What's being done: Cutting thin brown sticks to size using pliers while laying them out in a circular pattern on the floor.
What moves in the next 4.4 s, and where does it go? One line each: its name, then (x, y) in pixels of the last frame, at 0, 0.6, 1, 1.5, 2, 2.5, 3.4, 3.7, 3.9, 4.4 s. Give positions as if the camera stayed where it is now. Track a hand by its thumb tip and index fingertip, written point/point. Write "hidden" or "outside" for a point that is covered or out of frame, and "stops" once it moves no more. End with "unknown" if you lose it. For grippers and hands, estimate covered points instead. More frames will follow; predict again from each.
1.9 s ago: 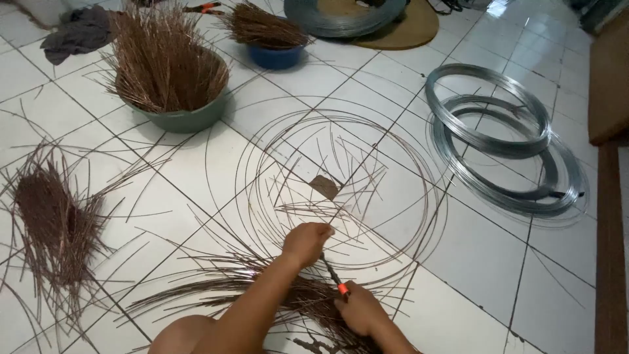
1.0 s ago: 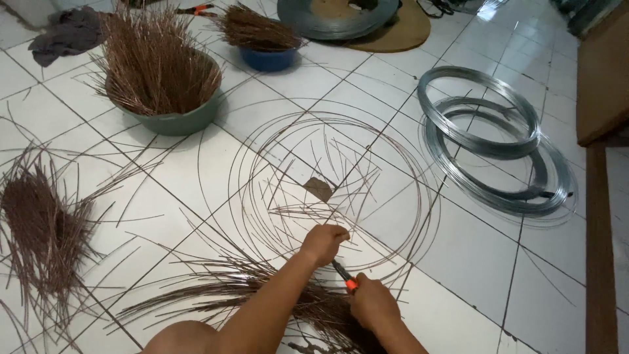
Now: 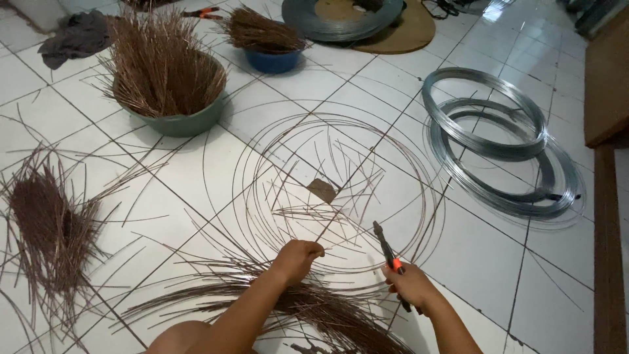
black pliers with orange band: (392, 261) (398, 260) (387, 261) (387, 265) (391, 266) (387, 267) (381, 266) (371, 268) (370, 273) (371, 276)
left hand: (317, 252)/(322, 253) (326, 233)/(328, 241) (357, 229)/(356, 238) (348, 237)/(354, 238) (346, 240)/(345, 242) (351, 236)/(352, 241) (350, 236)/(353, 237) (346, 226)/(349, 227) (365, 230)/(360, 231) (357, 237)/(358, 238)
right hand: (385, 268)/(386, 279) (389, 268)/(392, 281) (380, 272)/(384, 283) (380, 275)/(382, 285) (385, 274)/(389, 291) (379, 275)/(383, 288) (372, 276)/(373, 287) (364, 285)/(371, 293) (361, 285)/(371, 296) (367, 288)/(376, 300)

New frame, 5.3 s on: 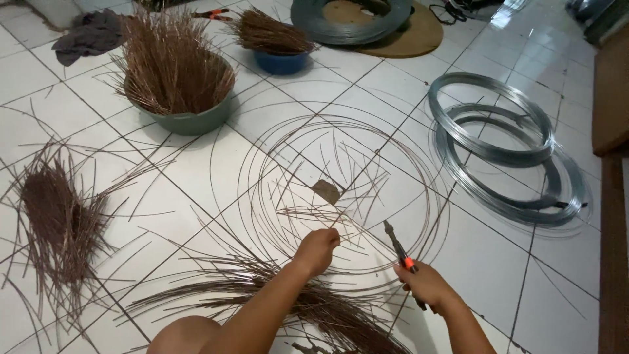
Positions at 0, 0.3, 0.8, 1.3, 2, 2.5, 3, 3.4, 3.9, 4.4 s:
black pliers with orange band: (404, 259) (404, 256) (403, 256) (404, 257) (394, 258) (395, 259) (396, 260) (396, 261) (393, 260) (388, 262)
left hand: (334, 242)/(336, 246) (328, 245)/(328, 249) (320, 244)/(321, 248) (327, 242)/(321, 239) (361, 226)/(363, 226) (351, 231)/(359, 227) (351, 235)/(356, 234) (355, 231)/(357, 233) stops
right hand: (396, 266)/(399, 278) (396, 263)/(398, 275) (395, 262)/(400, 278) (393, 262)/(404, 281) (385, 266)/(391, 282) (386, 265)/(388, 279) (389, 266)/(394, 284) (387, 267)/(394, 288) (386, 268)/(393, 287) (381, 267)/(382, 284)

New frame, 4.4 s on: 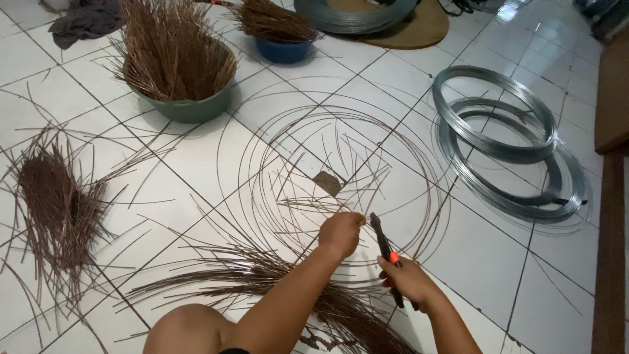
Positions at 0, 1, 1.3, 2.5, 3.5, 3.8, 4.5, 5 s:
black pliers with orange band: (388, 254) (377, 263) (376, 267) (408, 255) (403, 253) (402, 255) (391, 256) (385, 258)
left hand: (358, 223)/(362, 225) (367, 224)/(368, 227) (362, 232)/(365, 234) (311, 239)/(312, 242) (303, 243)/(304, 245) (321, 231)/(315, 227) (348, 231)/(358, 225) (346, 232)/(355, 229)
right hand: (382, 258)/(381, 276) (369, 275)/(380, 287) (369, 279)/(384, 295) (402, 259)/(405, 280) (395, 259)/(402, 279) (393, 259)/(398, 282) (383, 262)/(389, 284) (377, 265)/(379, 280)

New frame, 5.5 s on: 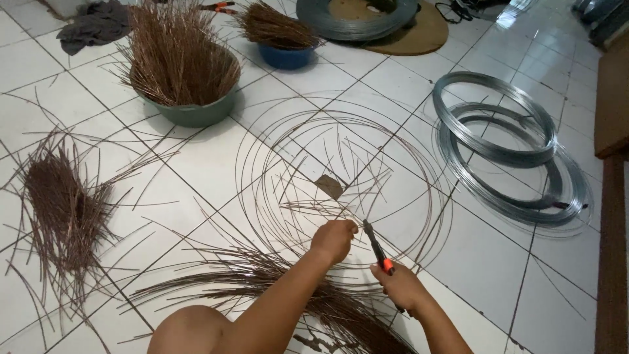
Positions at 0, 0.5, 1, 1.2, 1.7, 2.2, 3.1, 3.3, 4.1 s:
black pliers with orange band: (382, 260) (371, 266) (370, 271) (402, 261) (414, 251) (406, 258) (406, 258) (406, 257) (394, 250)
left hand: (349, 234)/(355, 234) (376, 223)/(370, 227) (347, 223)/(360, 219) (349, 222)/(351, 223) (335, 232)/(341, 229) (322, 249)/(326, 248) (320, 253)/(324, 252) (324, 257)/(326, 254) (350, 226)/(350, 238)
right hand: (373, 266)/(376, 281) (362, 274)/(373, 291) (366, 282)/(380, 295) (395, 268)/(395, 280) (405, 255)/(403, 267) (399, 262)/(399, 277) (398, 265)/(404, 283) (397, 263)/(401, 280) (386, 258)/(392, 276)

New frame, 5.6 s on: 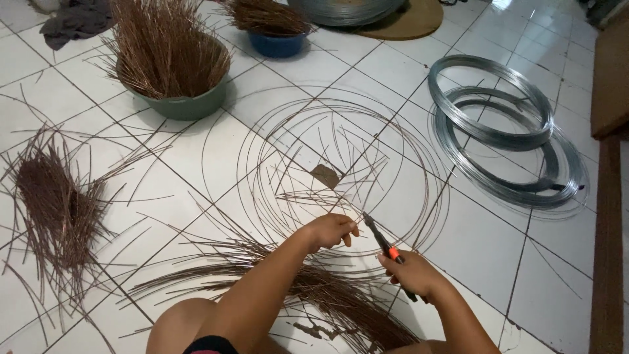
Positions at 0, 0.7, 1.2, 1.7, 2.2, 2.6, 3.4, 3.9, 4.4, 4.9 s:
black pliers with orange band: (388, 249) (388, 247) (375, 255) (372, 267) (410, 251) (411, 247) (408, 244) (399, 237) (389, 240) (390, 243)
left hand: (354, 223)/(356, 238) (345, 219)/(349, 228) (367, 206)/(362, 205) (365, 224)/(368, 226) (342, 233)/(348, 237) (323, 251)/(327, 253) (321, 254)/(325, 252) (345, 226)/(350, 243) (358, 218)/(364, 226) (359, 218)/(366, 225)
right hand: (381, 257)/(388, 275) (382, 257)/(389, 271) (370, 266)/(380, 282) (371, 278)/(381, 286) (405, 262)/(406, 269) (405, 257)/(407, 268) (401, 252)/(407, 269) (391, 245)/(395, 262) (382, 252)/(388, 263) (387, 256)/(392, 268)

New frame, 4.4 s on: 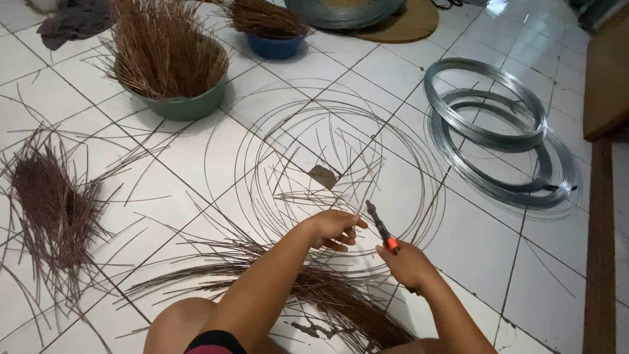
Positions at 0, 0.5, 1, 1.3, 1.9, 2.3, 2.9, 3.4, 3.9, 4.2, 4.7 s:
black pliers with orange band: (387, 238) (388, 241) (386, 247) (387, 250) (384, 243) (373, 248) (405, 251) (406, 245) (404, 246) (403, 244) (403, 241)
left hand: (356, 217)/(362, 225) (357, 216)/(363, 223) (354, 220)/(358, 231) (355, 223)/(358, 234) (348, 214)/(353, 218) (364, 206)/(368, 207) (343, 224)/(346, 231) (329, 236)/(332, 243) (318, 240)/(321, 245) (317, 235)/(320, 242) (316, 245)/(318, 249)
right hand: (380, 250)/(386, 261) (385, 254)/(390, 266) (381, 257)/(388, 269) (382, 265)/(388, 274) (379, 261)/(386, 269) (368, 263)/(378, 274) (398, 261)/(401, 271) (401, 255)/(402, 265) (399, 254)/(402, 268) (398, 252)/(400, 266) (396, 250)/(403, 267)

